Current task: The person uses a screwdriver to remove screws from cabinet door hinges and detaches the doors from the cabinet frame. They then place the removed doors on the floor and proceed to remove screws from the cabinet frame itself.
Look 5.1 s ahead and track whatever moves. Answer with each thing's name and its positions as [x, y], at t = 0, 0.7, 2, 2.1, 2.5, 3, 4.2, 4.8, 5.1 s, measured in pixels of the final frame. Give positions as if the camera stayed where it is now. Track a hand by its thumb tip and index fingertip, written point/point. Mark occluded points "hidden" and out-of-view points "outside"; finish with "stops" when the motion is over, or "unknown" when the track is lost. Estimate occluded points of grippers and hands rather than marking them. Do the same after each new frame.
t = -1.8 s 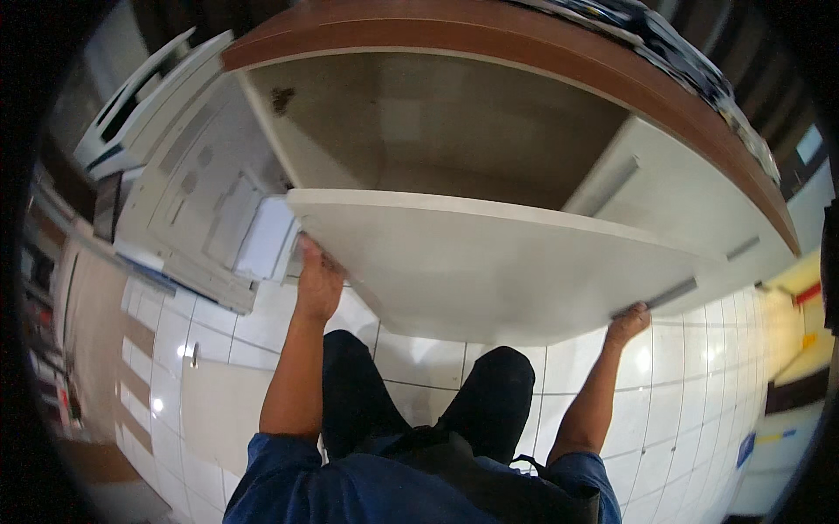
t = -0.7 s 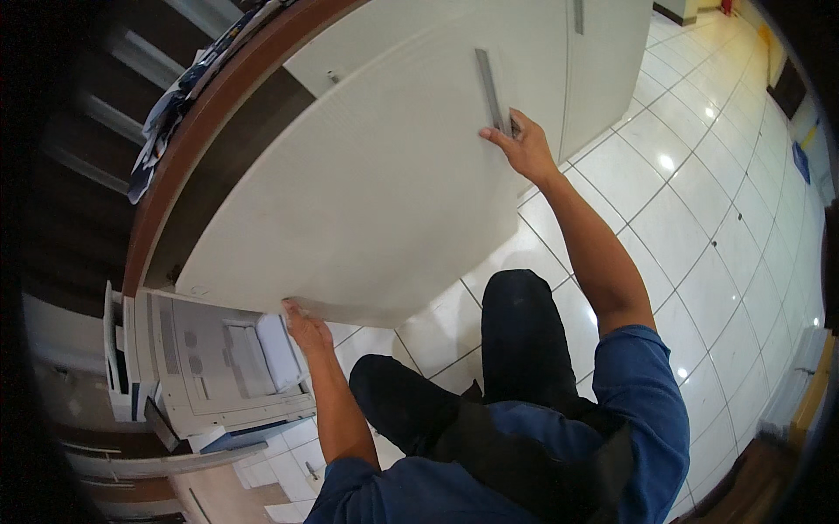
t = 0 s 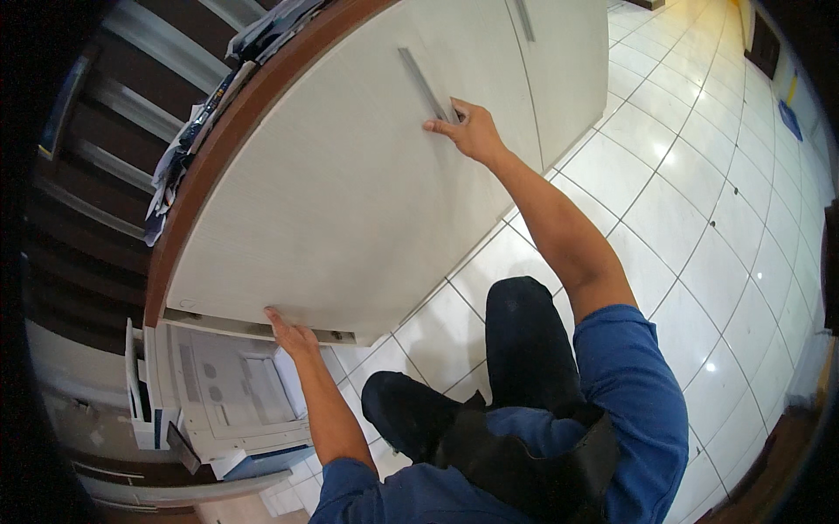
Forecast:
cream cabinet door with silver handle: [347, 203] [343, 200] [348, 201] [346, 195] [351, 209] [343, 214] [344, 260] [343, 257] [339, 265]
left hand: [266, 310]/[273, 302] [270, 310]/[277, 300] [270, 310]/[276, 299] [266, 311]/[274, 298] [245, 314]/[261, 294] [237, 317]/[253, 301] [278, 338]/[289, 322] [287, 335]/[299, 322] [279, 344]/[289, 332]
right hand: [424, 127]/[452, 105] [418, 129]/[446, 106] [414, 126]/[442, 101] [409, 125]/[437, 103] [394, 125]/[419, 103] [392, 124]/[414, 101] [452, 163]/[469, 149] [456, 167]/[468, 159] [437, 184]/[454, 170]

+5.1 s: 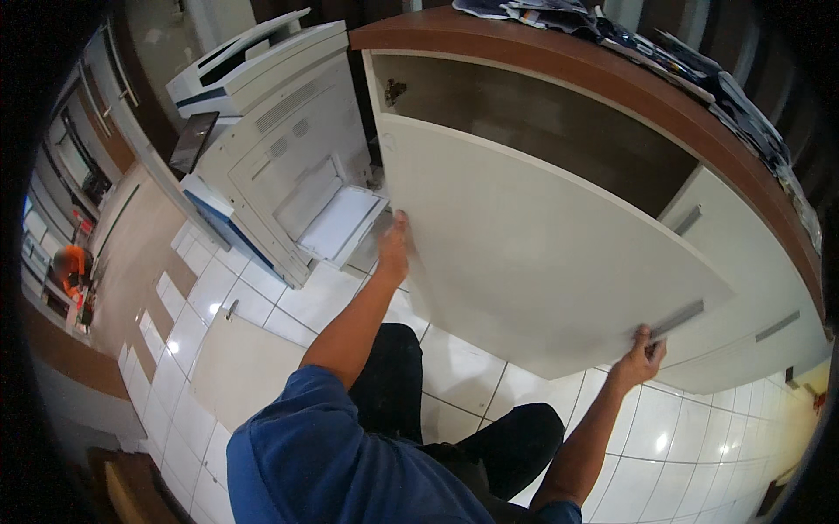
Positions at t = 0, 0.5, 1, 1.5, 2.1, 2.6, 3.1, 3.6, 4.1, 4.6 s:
cream cabinet door with silver handle: [531, 255] [507, 240] [503, 235] [478, 247] [346, 250] [262, 228] [214, 219] [208, 223] [219, 229] [219, 229]
cream cabinet door with hinges: [245, 369] [245, 369] [245, 369] [245, 369] [245, 369] [245, 369] [245, 369] [245, 369] [251, 385] [259, 389]
left hand: [399, 213]/[409, 211] [368, 196]/[384, 196] [382, 194]/[394, 197] [374, 212]/[388, 217] [251, 241]/[270, 247] [239, 235]/[226, 242] [266, 271]/[250, 262] [288, 399]/[278, 421] [307, 464]/[303, 489] [313, 469]/[319, 490]
right hand: [643, 326]/[652, 329] [608, 289]/[629, 293] [620, 291]/[634, 297] [605, 331]/[618, 318] [511, 299]/[531, 278] [347, 274]/[357, 270] [265, 252]/[271, 245] [253, 246]/[262, 239] [328, 284]/[338, 272] [377, 370]/[381, 368]

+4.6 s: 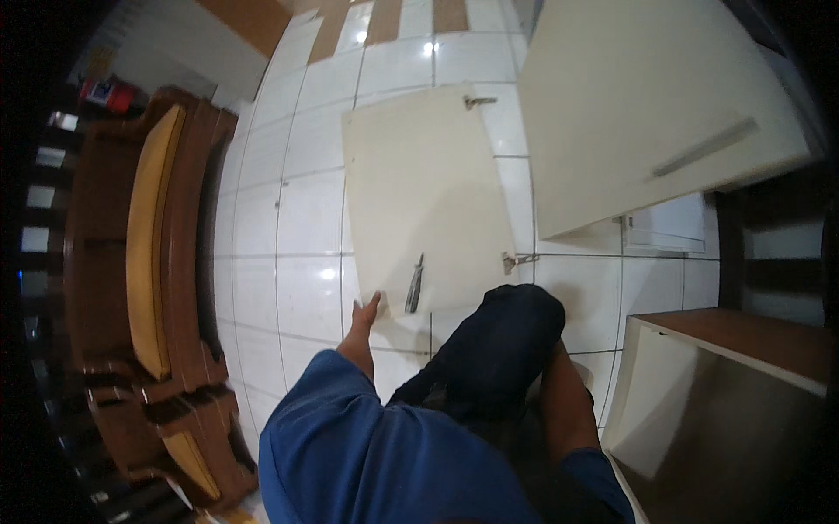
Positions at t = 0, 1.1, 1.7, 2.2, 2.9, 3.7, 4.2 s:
cream cabinet door with hinges: [426, 203] [447, 210] [440, 199] [445, 206] [433, 225] [411, 228] [404, 234]
screwdriver: [414, 284] hidden [581, 343] [571, 342] [579, 352] stops
left hand: [377, 293]/[357, 300] [481, 315]/[485, 305] [387, 253]/[349, 251] [378, 261]/[375, 275] [348, 278]/[352, 298] [353, 302]/[350, 321] [349, 316]/[349, 337]
right hand: [527, 317]/[528, 312] [513, 315]/[515, 309] [570, 354]/[575, 346] [564, 356]/[565, 351] [498, 275]/[512, 262] [493, 264]/[514, 265] [504, 257]/[504, 268]

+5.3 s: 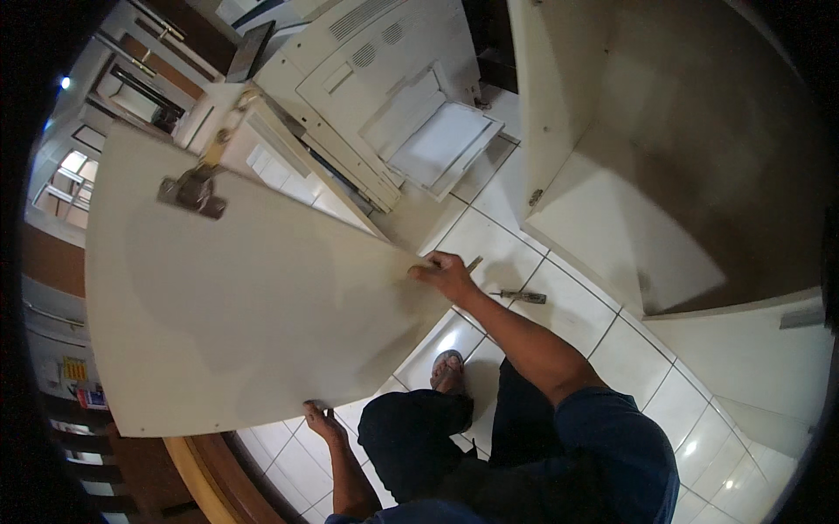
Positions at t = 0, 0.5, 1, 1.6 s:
cream cabinet door with hinges: [249, 301] [318, 255] [345, 256] [343, 239]
left hand: [304, 404]/[308, 395] [323, 363]/[322, 357] [327, 365]/[323, 358] [261, 364]/[190, 420]
right hand: [412, 270]/[421, 273] [504, 227]/[489, 246] [496, 229]/[480, 242] [494, 221]/[492, 250]

